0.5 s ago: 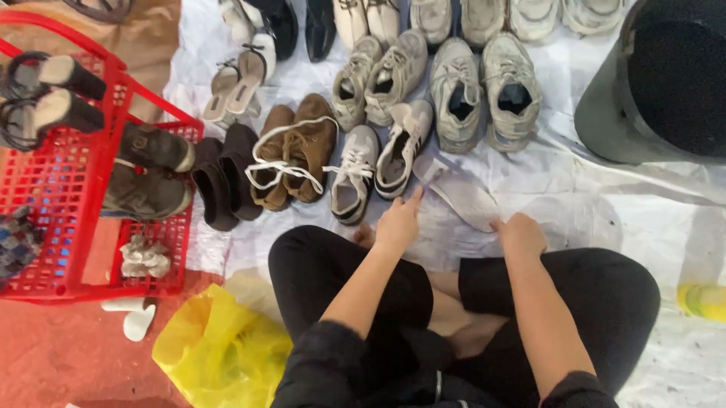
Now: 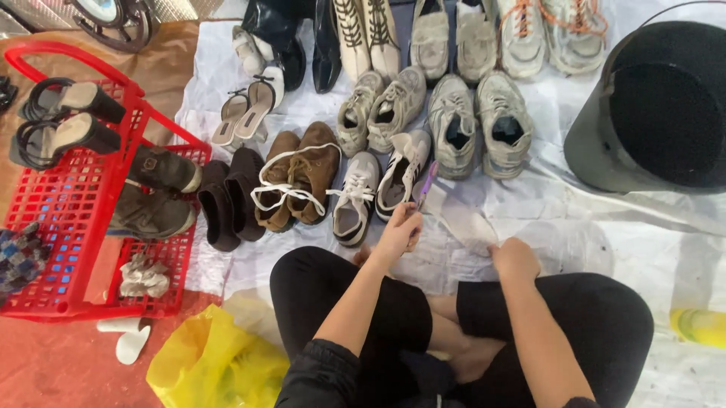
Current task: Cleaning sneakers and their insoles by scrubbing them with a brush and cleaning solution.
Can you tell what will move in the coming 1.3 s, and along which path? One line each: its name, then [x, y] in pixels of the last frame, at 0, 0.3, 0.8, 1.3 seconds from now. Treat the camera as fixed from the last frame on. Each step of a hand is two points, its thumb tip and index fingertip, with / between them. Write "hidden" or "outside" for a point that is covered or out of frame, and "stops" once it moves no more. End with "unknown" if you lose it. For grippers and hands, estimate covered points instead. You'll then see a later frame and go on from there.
purple toothbrush: [427, 186] [446, 135] [454, 121] hidden
left hand: [418, 214]/[421, 206] [442, 162]/[438, 151] [457, 149]/[438, 125] [410, 175]/[415, 138]

